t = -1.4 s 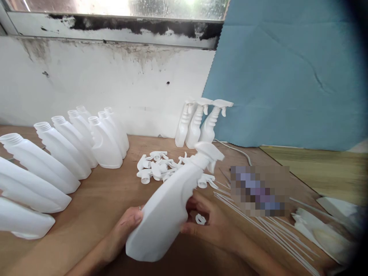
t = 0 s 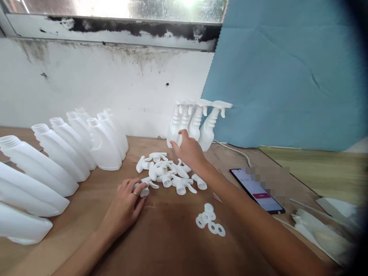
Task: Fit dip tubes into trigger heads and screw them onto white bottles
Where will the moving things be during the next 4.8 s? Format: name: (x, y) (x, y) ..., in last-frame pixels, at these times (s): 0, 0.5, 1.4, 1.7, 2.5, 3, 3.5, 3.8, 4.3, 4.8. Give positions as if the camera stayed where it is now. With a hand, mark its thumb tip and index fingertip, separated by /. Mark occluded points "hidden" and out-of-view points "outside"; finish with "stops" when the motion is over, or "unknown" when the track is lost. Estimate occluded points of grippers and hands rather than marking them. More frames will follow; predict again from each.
white trigger head: (145, 186) (170, 218) (170, 226) (169, 229) (173, 233) (177, 230) (175, 226) (175, 226) (174, 225) (172, 226)
white ring washer: hidden (202, 221) (170, 225) (171, 227) (172, 230) (171, 227) (170, 224) stops
thin white dip tube: hidden hidden hidden hidden hidden hidden hidden hidden (287, 177) (184, 178)
left hand: (144, 195)/(149, 186) (161, 224)/(169, 206) (166, 236)/(169, 211) (168, 238)/(172, 227) (173, 243)/(177, 240) (169, 237)/(171, 233) (166, 231)/(172, 228) (166, 231)/(172, 229) (164, 233)/(170, 215) (165, 235)/(174, 214)
right hand: (173, 143)/(179, 137) (211, 220)/(204, 219) (181, 235)/(168, 222) (180, 232)/(170, 228) (182, 237)/(170, 227) (208, 208)/(200, 201) (240, 195)/(233, 192) (243, 195)/(234, 187) (263, 170)/(256, 162) (170, 207)/(175, 220)

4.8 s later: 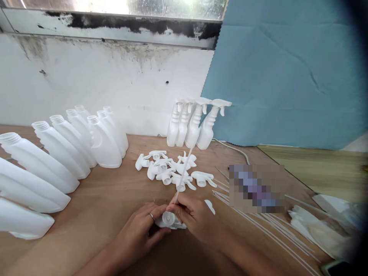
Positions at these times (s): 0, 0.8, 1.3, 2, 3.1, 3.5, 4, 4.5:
white trigger head: (171, 221) (170, 221) (165, 222) (202, 204) (260, 183) (253, 184) (213, 204) (215, 208)
white plastic bottle: (105, 145) (105, 145) (105, 145) (105, 145) (137, 189) (143, 194) (165, 211) (166, 213)
thin white dip tube: (183, 175) (182, 176) (153, 191) (182, 167) (226, 182) (217, 186) hidden hidden
left hand: (164, 230)/(173, 209) (165, 228)/(174, 209) (167, 228)/(170, 225) (129, 170)/(118, 155) (135, 197)/(142, 175) (136, 203)/(150, 181) (148, 225)/(170, 200) (152, 226)/(173, 203)
right hand: (169, 203)/(174, 215) (167, 205)/(173, 217) (164, 213)/(171, 229) (200, 208)/(206, 208) (266, 177)/(262, 179) (259, 179)/(253, 180) (212, 211)/(205, 194) (208, 209)/(206, 199)

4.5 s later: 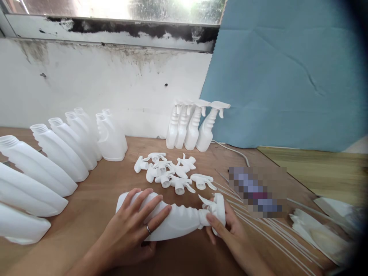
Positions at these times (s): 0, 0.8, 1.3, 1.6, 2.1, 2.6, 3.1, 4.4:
white trigger head: (214, 212) (214, 213) (216, 213) (219, 215) (224, 216) (226, 210) (229, 202) (167, 106)
white plastic bottle: (164, 218) (164, 219) (165, 220) (166, 222) (169, 225) (177, 237) (170, 213) (165, 130)
left hand: (151, 231)/(171, 207) (153, 234)/(172, 208) (152, 235)/(172, 209) (152, 237)/(173, 210) (152, 239)/(174, 213) (154, 251)/(177, 215) (153, 224)/(160, 205) (142, 188)/(139, 184)
right hand: (207, 214)/(206, 203) (206, 214)/(208, 201) (206, 215)/(209, 200) (206, 218)/(209, 197) (214, 223)/(207, 193) unknown

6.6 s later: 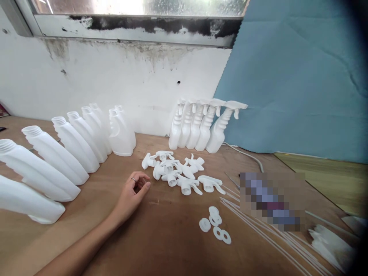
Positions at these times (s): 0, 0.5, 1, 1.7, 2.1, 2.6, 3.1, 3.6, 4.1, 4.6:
white trigger head: (148, 161) (149, 159) (143, 166) (175, 209) (176, 214) (175, 216) (179, 218) (181, 216) (180, 217) (179, 215)
white ring washer: (205, 225) (205, 225) (205, 225) (202, 215) (177, 213) (178, 214) (179, 214) (176, 212) stops
left hand: (149, 181)/(149, 180) (151, 169)/(155, 160) (146, 170)/(145, 163) (172, 217)/(174, 201) (175, 224)/(177, 206) (175, 225)/(179, 216) (176, 228)/(181, 221) (172, 222)/(177, 216) (166, 220)/(177, 217) (166, 221)/(178, 207)

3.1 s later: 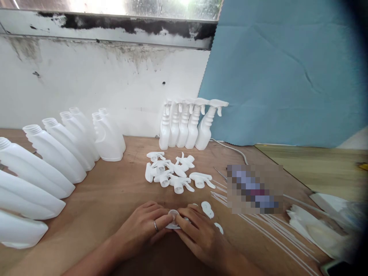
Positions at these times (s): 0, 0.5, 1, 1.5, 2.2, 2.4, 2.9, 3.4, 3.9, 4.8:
white trigger head: (173, 219) (175, 217) (174, 218) (172, 216) (172, 217) (168, 218) (168, 217) (165, 219) (171, 209) (235, 188)
white plastic bottle: (108, 140) (108, 140) (108, 140) (108, 140) (108, 140) (108, 140) (108, 140) (108, 140) (108, 140) (116, 143)
thin white dip tube: hidden hidden hidden (274, 191) (216, 171) (215, 173) (207, 172) (185, 218) (139, 167) (194, 165)
left hand: (171, 229)/(176, 222) (167, 224)/(171, 217) (161, 222)/(172, 218) (161, 224)/(172, 208) (165, 225)/(174, 215) (166, 225)/(173, 212) (166, 225)/(173, 214) (169, 226)/(170, 218) (168, 222)/(167, 204) (128, 158)/(107, 141)
right hand: (180, 224)/(172, 219) (204, 208)/(195, 201) (234, 189)/(235, 195) (246, 178)/(238, 172) (187, 196)/(189, 204) (174, 200)/(178, 211) (170, 205)/(174, 212) (168, 211)/(175, 222) (172, 216)/(180, 210) (240, 186)/(235, 183)

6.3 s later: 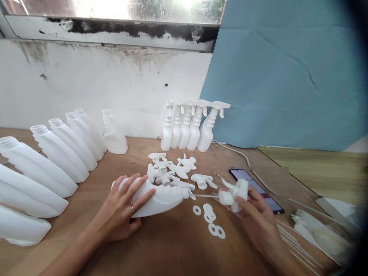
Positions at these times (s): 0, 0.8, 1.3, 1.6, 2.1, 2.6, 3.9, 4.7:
white trigger head: (235, 195) (215, 210) (216, 212) (217, 213) (218, 213) (220, 214) (244, 218) (164, 96)
white plastic bottle: (152, 198) (166, 214) (166, 215) (166, 216) (167, 216) (168, 217) (177, 223) (152, 127)
left hand: (138, 210)/(155, 190) (151, 226)/(170, 206) (150, 226)/(170, 206) (151, 227)/(171, 207) (152, 227)/(171, 208) (151, 227)/(172, 211) (161, 243)/(162, 212) (134, 182)/(132, 173)
right hand: (235, 195)/(234, 188) (207, 211)/(207, 200) (208, 214)/(208, 201) (207, 212)/(208, 202) (205, 212)/(210, 201) (209, 212)/(211, 199) (208, 233)/(207, 187) (152, 131)/(156, 127)

